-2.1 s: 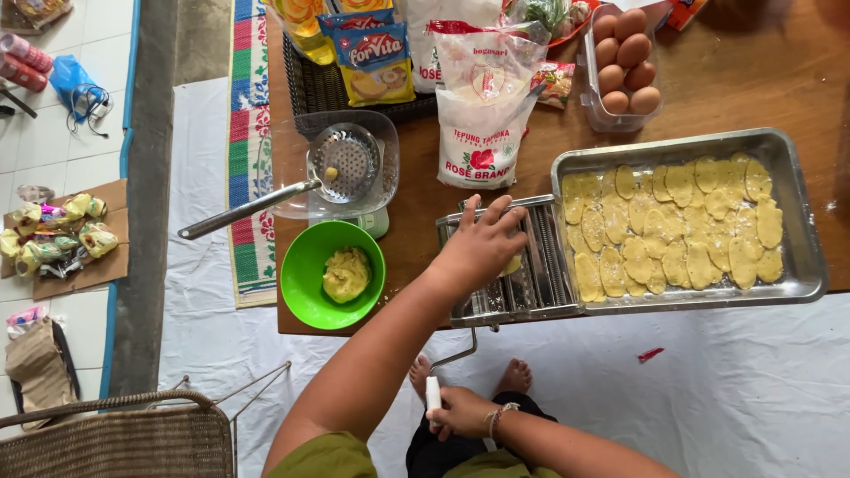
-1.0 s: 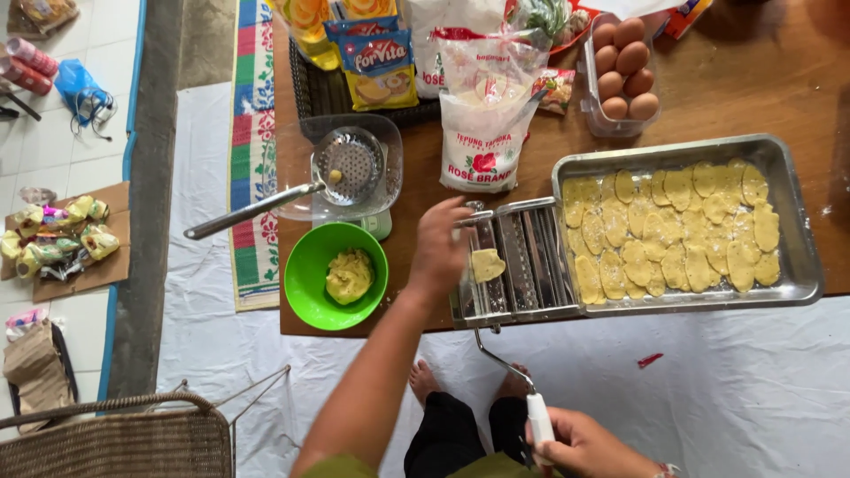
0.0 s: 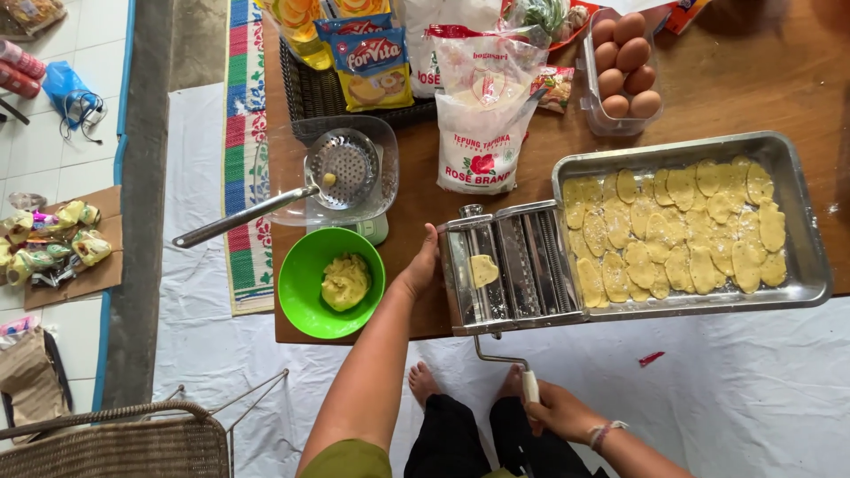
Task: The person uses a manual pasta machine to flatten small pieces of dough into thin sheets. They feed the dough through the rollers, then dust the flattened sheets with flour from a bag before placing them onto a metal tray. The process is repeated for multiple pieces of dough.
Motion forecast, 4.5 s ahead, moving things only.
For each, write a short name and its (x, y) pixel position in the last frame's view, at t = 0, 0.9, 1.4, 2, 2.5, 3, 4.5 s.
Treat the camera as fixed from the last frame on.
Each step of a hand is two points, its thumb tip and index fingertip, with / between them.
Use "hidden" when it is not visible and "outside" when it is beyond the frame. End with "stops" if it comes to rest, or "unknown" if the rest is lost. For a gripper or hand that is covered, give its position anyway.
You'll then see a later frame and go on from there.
flattened piece of yellow dough: (483, 271) (483, 271) (483, 271) hidden hidden (438, 293) (581, 299)
pasta machine crank with white handle: (523, 366) (426, 384) (461, 403) (554, 377) (512, 363) (457, 372) (469, 389)
left hand: (428, 223)/(465, 235) (421, 229)/(477, 270) (430, 233)/(469, 261) (438, 253)/(460, 269) (445, 264)/(455, 270) (441, 271)/(447, 273) (541, 310)/(543, 290)
right hand: (529, 407)/(525, 408) (419, 434)/(421, 434) (462, 472)/(462, 475) (567, 431)/(558, 431) (514, 400)/(509, 401) (446, 406)/(467, 405) (595, 263)/(584, 256)

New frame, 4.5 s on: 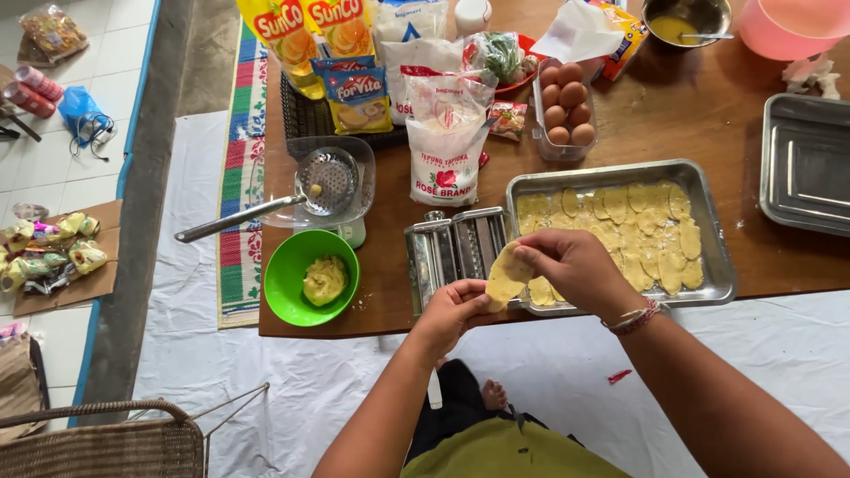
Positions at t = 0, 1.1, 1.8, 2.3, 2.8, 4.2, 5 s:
flattened piece of yellow dough: (507, 275) (456, 283) (442, 258) (448, 240) (453, 233) (458, 258) (451, 279)
left hand: (490, 299)/(493, 284) (418, 235)/(498, 228) (409, 219)/(482, 218) (410, 215)/(479, 202) (413, 211)/(482, 194) (415, 233)/(484, 217) (408, 240)/(475, 237)
right hand: (519, 247)/(513, 244) (484, 262)/(493, 238) (493, 144)/(497, 132) (448, 128)/(461, 128) (445, 133)/(467, 143) (475, 76)/(470, 76) (819, 124)/(829, 123)

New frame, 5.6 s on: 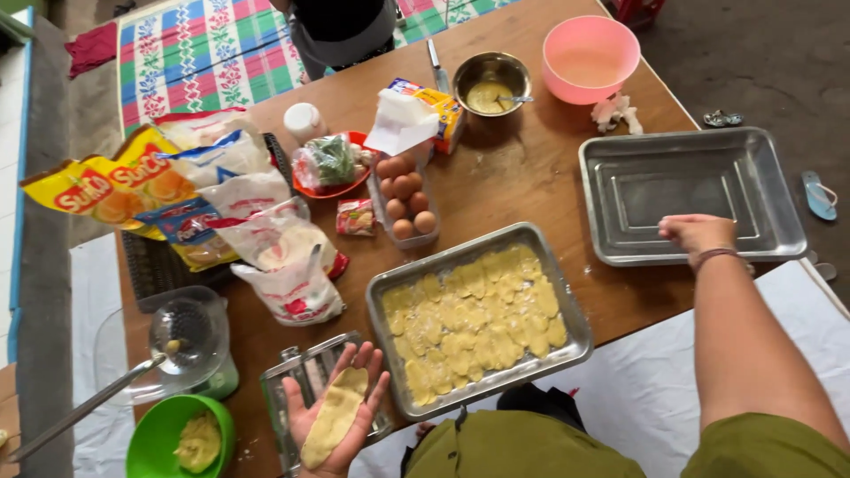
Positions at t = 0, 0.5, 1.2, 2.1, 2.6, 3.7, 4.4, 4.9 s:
flattened piece of yellow dough: (335, 417) (375, 401) (380, 391) (398, 384) (394, 387) (377, 407) (371, 426) (364, 429)
shallow steel tray with ridged bottom: (688, 195) (688, 201) (672, 231) (651, 268) (647, 262) stops
left hand: (286, 375)/(353, 346) (321, 367)/(383, 335) (331, 352)/(391, 324) (350, 343)/(413, 319) (345, 348)/(408, 322) (328, 364)/(395, 341) (327, 376)/(393, 358) (317, 384)/(384, 360)
right hand: (659, 224)/(664, 220) (622, 267)/(615, 263) (600, 242)/(597, 237) (578, 267)/(581, 263) (654, 191)/(655, 186) (651, 271)/(655, 266) (729, 293)/(730, 283) (697, 306)/(695, 297)

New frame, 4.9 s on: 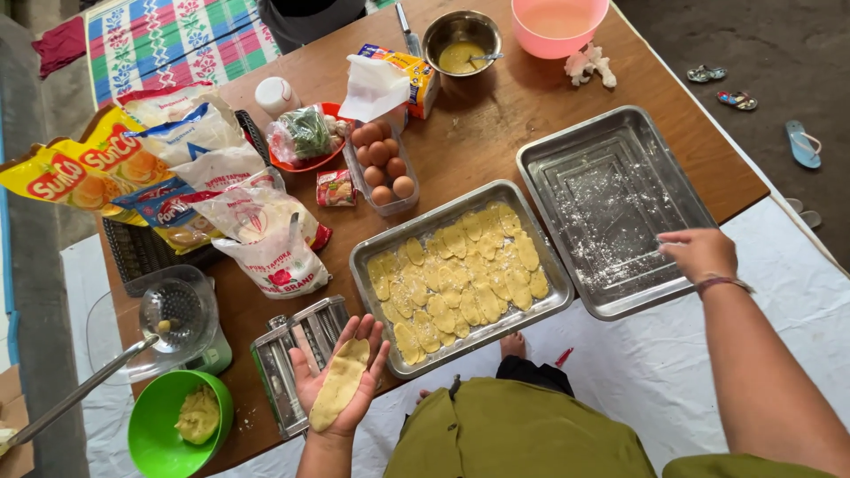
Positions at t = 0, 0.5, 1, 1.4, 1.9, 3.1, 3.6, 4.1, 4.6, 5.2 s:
flattened piece of yellow dough: (340, 384) (339, 380) (325, 385) (309, 410) (282, 443) (271, 463) (275, 471) (274, 446) (295, 414) (312, 402)
left hand: (292, 345)/(356, 319) (289, 345)/(351, 315) (272, 355)/(333, 319) (251, 389)/(307, 343) (222, 428)/(278, 372) (212, 452)/(266, 394) (216, 460)/(271, 400) (216, 424)/(275, 375) (234, 392)/(295, 345) (253, 379)/(315, 334)
right hand: (662, 248)/(661, 240) (661, 191)/(657, 191) (630, 128)/(628, 130) (556, 185)/(550, 153) (259, 207)/(268, 200) (236, 193)/(252, 183) (266, 175)/(272, 164) (441, 151)/(440, 143) (640, 110)/(639, 106) (572, 153)/(577, 148)

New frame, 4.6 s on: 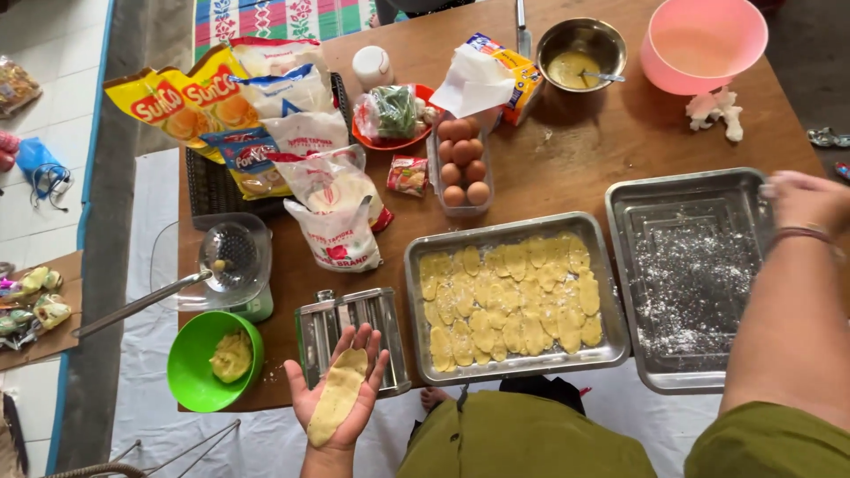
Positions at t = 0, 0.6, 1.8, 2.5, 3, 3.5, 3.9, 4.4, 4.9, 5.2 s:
flattened piece of yellow dough: (337, 396) (357, 391) (357, 388) (364, 389) (379, 386) (405, 376) (415, 366) stops
left hand: (286, 358)/(352, 328) (307, 351)/(373, 324) (312, 343)/(380, 324) (323, 342)/(390, 325) (334, 340)/(400, 322) (357, 335)/(420, 313) (370, 322)/(430, 305) stops
right hand: (773, 176)/(774, 171) (680, 203)/(686, 200) (771, 249)/(774, 250) (804, 329)/(796, 307) (677, 321)/(669, 321) (647, 294)/(636, 264) (632, 270)/(622, 237) (677, 221)/(664, 190) (726, 196)/(719, 203) (666, 241)/(654, 222)

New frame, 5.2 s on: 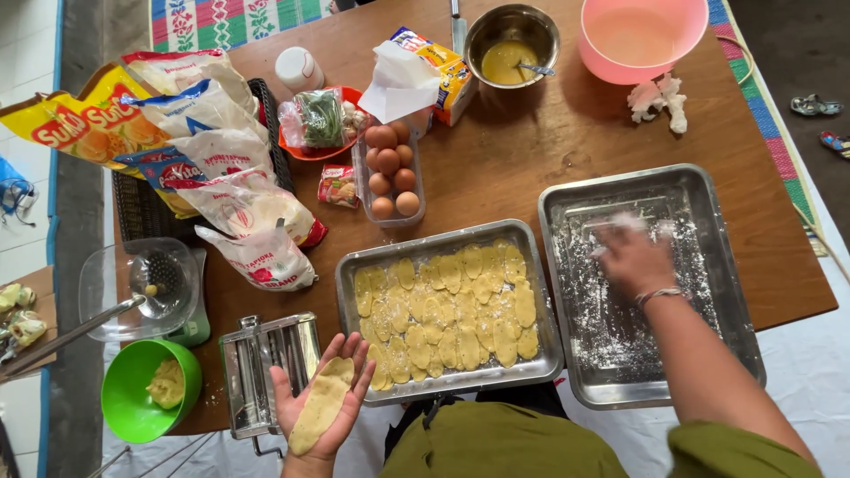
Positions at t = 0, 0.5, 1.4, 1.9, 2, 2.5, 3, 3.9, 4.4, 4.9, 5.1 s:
flattened piece of yellow dough: (321, 405) (334, 401) (353, 387) (356, 386) (357, 385) (372, 371) (461, 308) (578, 248) (644, 198) (629, 213) (630, 211)
left hand: (271, 363)/(341, 337) (284, 358)/(355, 334) (308, 340)/(376, 324) (312, 341)/(379, 324) (315, 339)/(382, 324) (330, 320)/(402, 312) (414, 250)/(500, 236) (463, 225)/(541, 241) (427, 256)/(492, 265) (381, 299)/(442, 300) (374, 305)/(436, 305)
right hand: (600, 246)/(592, 225) (572, 244)/(557, 225) (652, 196)/(660, 218) (653, 206)/(679, 236) (669, 228)/(671, 229) (665, 214)/(667, 215) (541, 260)/(540, 255) (604, 239)/(602, 227) (648, 188)/(646, 190) (659, 201)/(655, 204) (666, 200)/(663, 202)

